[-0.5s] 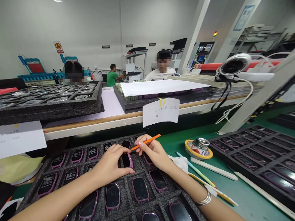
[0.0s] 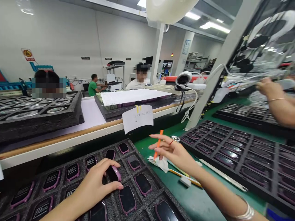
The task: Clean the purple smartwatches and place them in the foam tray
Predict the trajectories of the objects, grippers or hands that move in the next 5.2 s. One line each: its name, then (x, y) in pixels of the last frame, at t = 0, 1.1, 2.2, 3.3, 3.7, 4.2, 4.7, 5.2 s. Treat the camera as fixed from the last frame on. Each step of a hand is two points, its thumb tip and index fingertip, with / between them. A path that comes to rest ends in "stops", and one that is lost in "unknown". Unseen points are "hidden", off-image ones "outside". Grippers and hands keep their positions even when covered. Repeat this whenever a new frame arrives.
orange cleaning stick: (159, 144) (149, 172) (142, 186) (142, 186) (141, 187) (142, 188) (140, 187) (142, 181)
left hand: (119, 181)/(120, 169) (121, 183)/(122, 180) (120, 178)/(120, 176) (122, 178)/(121, 174) (121, 176)/(120, 175) (122, 176)/(120, 174) (121, 174)/(119, 175) (122, 178)/(120, 175)
right hand: (155, 148)/(149, 138) (128, 172)/(132, 175) (124, 178)/(125, 186) (124, 179)/(125, 185) (124, 178)/(126, 186) (124, 176)/(126, 186) (130, 175)/(116, 169) (130, 171)/(120, 161)

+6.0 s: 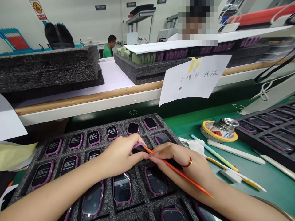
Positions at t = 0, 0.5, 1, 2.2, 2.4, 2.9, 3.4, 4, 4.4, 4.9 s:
orange cleaning stick: (178, 172) (179, 173) (196, 171) (126, 136) (133, 147) (130, 151) (130, 151) (121, 122) (128, 115) (125, 118)
purple smartwatch: (140, 149) (139, 148) (141, 150) (106, 170) (106, 165) (108, 163) (108, 163) (112, 165) stops
left hand: (146, 153)/(144, 150) (147, 153)/(144, 149) (148, 153)/(146, 147) (117, 173)/(115, 164) (118, 174)/(114, 155) (119, 175)/(112, 153) (120, 175)/(114, 153) (115, 145)/(115, 134) (116, 145)/(113, 136) (116, 146)/(109, 125)
right hand: (154, 156)/(157, 164) (157, 155)/(163, 167) (170, 147)/(155, 144) (128, 136)/(128, 145) (129, 145)/(139, 156) (127, 149)/(141, 157) (129, 148)/(136, 154) (105, 122)/(107, 123) (114, 115)/(114, 118) (112, 120)/(112, 121)

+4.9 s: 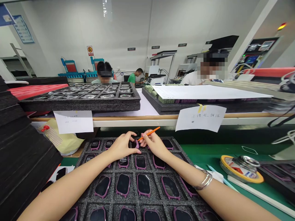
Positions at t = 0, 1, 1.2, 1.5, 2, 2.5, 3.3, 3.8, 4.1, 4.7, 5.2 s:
orange cleaning stick: (149, 134) (135, 134) (135, 134) (134, 135) (137, 134) (136, 141) (134, 146) (133, 144) (132, 142) (143, 142) (151, 142)
black foam tray: (133, 182) (133, 182) (133, 182) (133, 182) (133, 182) (133, 182) (133, 182) (133, 182) (133, 182) (130, 183) (144, 183)
purple smartwatch: (135, 144) hidden hidden hidden hidden hidden (151, 147) stops
purple smartwatch: (124, 162) (124, 162) (124, 162) (124, 162) (124, 162) (119, 161) (119, 161) (118, 160) (137, 164) stops
left hand: (140, 153)/(136, 136) (124, 151)/(124, 144) (124, 151)/(122, 144) (124, 152)/(122, 138) (124, 146)/(124, 146) (125, 167)/(123, 161) (126, 170)/(123, 154) (125, 169)/(124, 155) (114, 151)/(115, 144) (93, 144)/(91, 138) (102, 146)/(100, 140)
right hand: (139, 133)/(138, 134) (123, 133)/(122, 134) (125, 133)/(124, 134) (124, 135)/(123, 136) (126, 133)/(125, 134) (126, 139)/(125, 142) (123, 146)/(125, 151) (121, 145)/(121, 147) (121, 143)/(120, 143) unknown

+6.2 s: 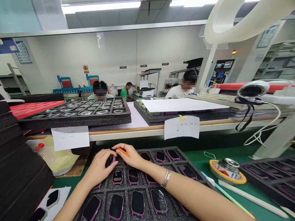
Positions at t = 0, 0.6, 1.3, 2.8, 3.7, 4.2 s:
orange cleaning stick: (124, 152) (125, 148) (125, 149) (120, 159) (110, 145) (111, 145)
purple smartwatch: (118, 176) (118, 176) (117, 179) (111, 175) (115, 179) (115, 179)
left hand: (116, 161)/(117, 157) (116, 164)/(113, 153) (127, 189)/(124, 181) (109, 179)/(109, 165) (102, 162)/(103, 157) unknown
right hand: (111, 152)/(111, 148) (116, 147)/(115, 148) (116, 149)/(116, 152) (113, 159)/(117, 161) (103, 144)/(104, 148) (104, 143)/(103, 146)

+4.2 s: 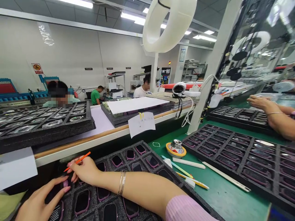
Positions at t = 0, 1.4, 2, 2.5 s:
orange cleaning stick: (77, 161) (82, 164) (67, 188) (68, 187)
purple smartwatch: (56, 212) outside outside outside
right hand: (66, 163)/(66, 167) (67, 168)/(68, 171) (46, 200)/(62, 197) (46, 202)/(62, 199)

